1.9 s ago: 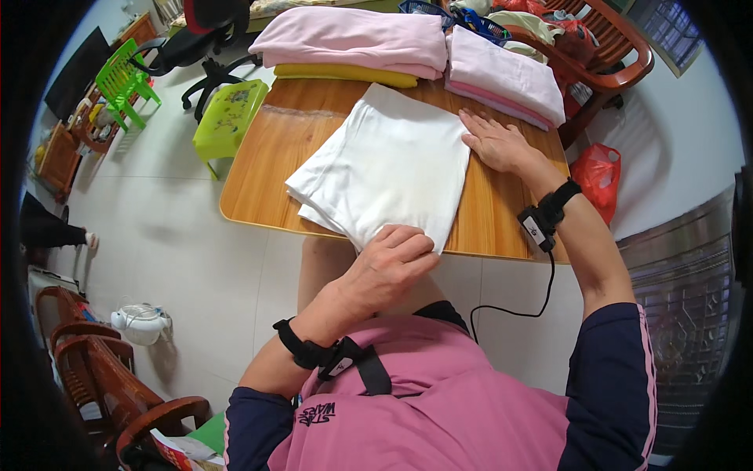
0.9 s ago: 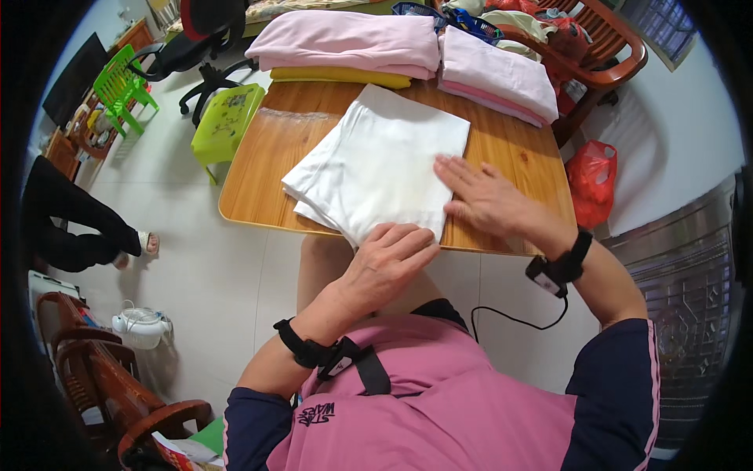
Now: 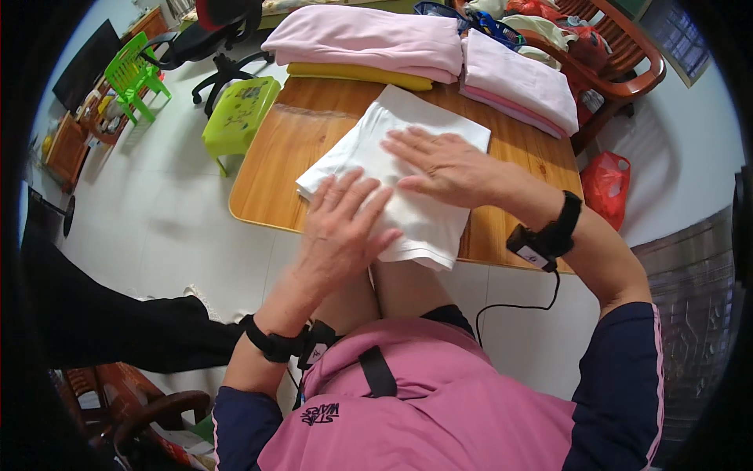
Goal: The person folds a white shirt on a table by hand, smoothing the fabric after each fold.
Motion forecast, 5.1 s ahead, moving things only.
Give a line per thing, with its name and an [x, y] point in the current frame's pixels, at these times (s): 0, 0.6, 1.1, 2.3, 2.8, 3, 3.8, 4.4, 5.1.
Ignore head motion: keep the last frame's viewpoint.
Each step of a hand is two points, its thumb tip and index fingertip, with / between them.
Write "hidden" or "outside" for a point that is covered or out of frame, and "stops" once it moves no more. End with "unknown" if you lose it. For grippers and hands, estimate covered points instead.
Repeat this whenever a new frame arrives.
white shirt: [400, 177] [399, 182] [401, 181] [401, 223] [414, 278] [434, 304] [419, 218] [348, 206] [363, 195]
left hand: [396, 238]/[393, 196] [381, 238]/[365, 189] [337, 261]/[352, 204] [340, 300]/[354, 285] [332, 352]/[343, 327] [359, 388]/[360, 367] [362, 186]/[352, 178] [290, 145]/[280, 143] [279, 181]/[269, 157]
right hand: [402, 183]/[390, 141] [394, 138]/[398, 106] [473, 199]/[470, 148] [452, 293]/[436, 278] [507, 330]/[488, 310] [545, 337]/[512, 326] [444, 167]/[440, 167] [430, 254]/[426, 199] [463, 175]/[462, 148]

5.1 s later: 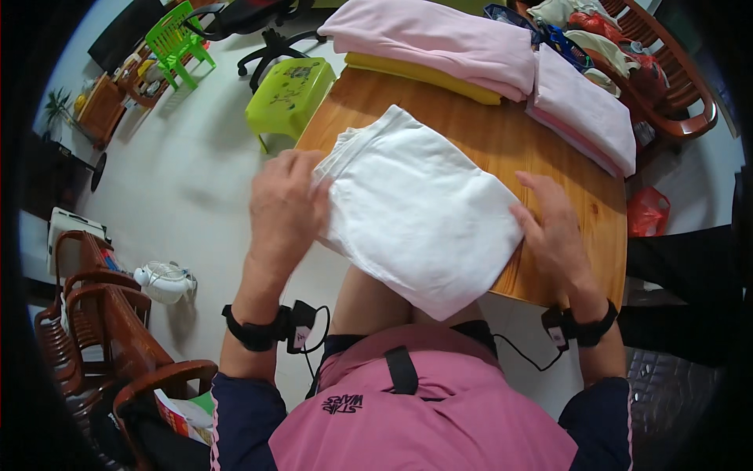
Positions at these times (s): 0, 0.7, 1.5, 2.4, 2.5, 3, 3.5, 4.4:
white shirt: [414, 212] [416, 207] [418, 203] [414, 203] [416, 203] [412, 206] [404, 200] [400, 195]
left hand: [325, 183]/[317, 157] [329, 190]/[328, 156] [356, 189]/[356, 153] [389, 232]/[374, 183] [390, 232]/[375, 185] [391, 236]/[378, 188] [387, 234]/[375, 187] [408, 283]/[421, 235]

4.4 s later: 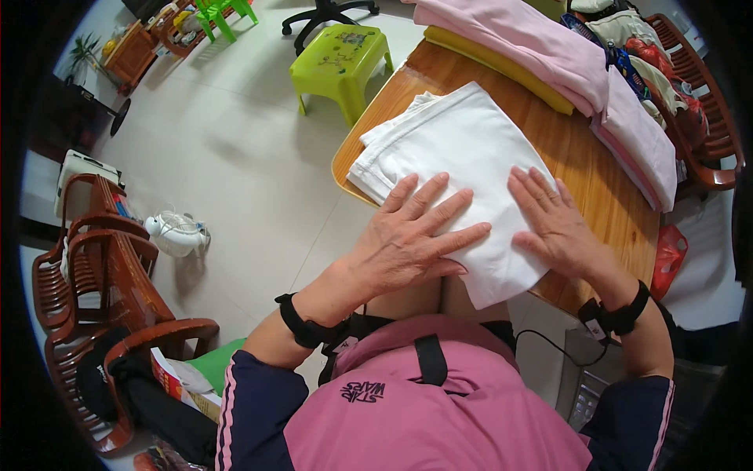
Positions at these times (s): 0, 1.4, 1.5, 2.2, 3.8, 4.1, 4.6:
left hand: [459, 274]/[482, 227] [383, 184]/[411, 143] [382, 183]/[410, 143] [381, 176]/[406, 134] [378, 178]/[407, 138] [372, 173]/[405, 137] [367, 175]/[400, 136]
right hand: [510, 246]/[509, 185] [590, 309]/[586, 286] [597, 309]/[595, 285] [609, 299]/[604, 273] [604, 300]/[603, 275] stops

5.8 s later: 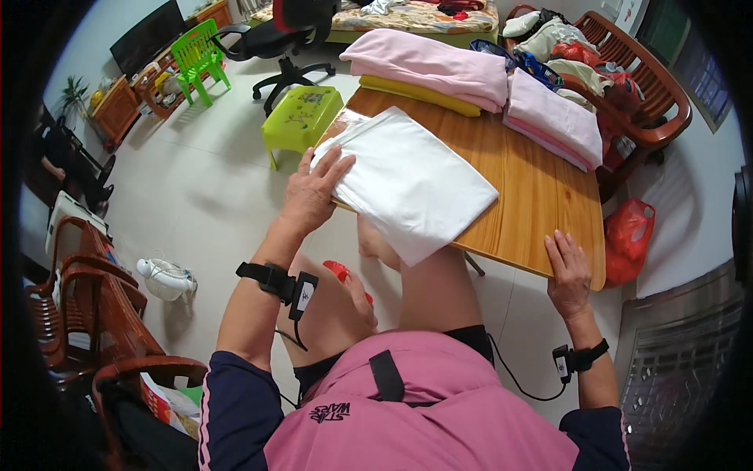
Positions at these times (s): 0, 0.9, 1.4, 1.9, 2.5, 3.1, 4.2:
white shirt: [407, 183] [404, 178] [400, 179] [379, 179] [378, 162] [386, 163] [348, 176]
left hand: [334, 196]/[349, 159] [320, 181]/[346, 155] [315, 181]/[340, 154] [293, 179]/[320, 154] [295, 169]/[320, 143] [301, 167]/[326, 142] [289, 177]/[305, 149]
right hand: [559, 262]/[549, 237] [577, 269]/[565, 239] [573, 269]/[561, 243] [557, 271]/[548, 247] [562, 260]/[551, 235] [566, 258]/[554, 233] [478, 446]/[480, 442]

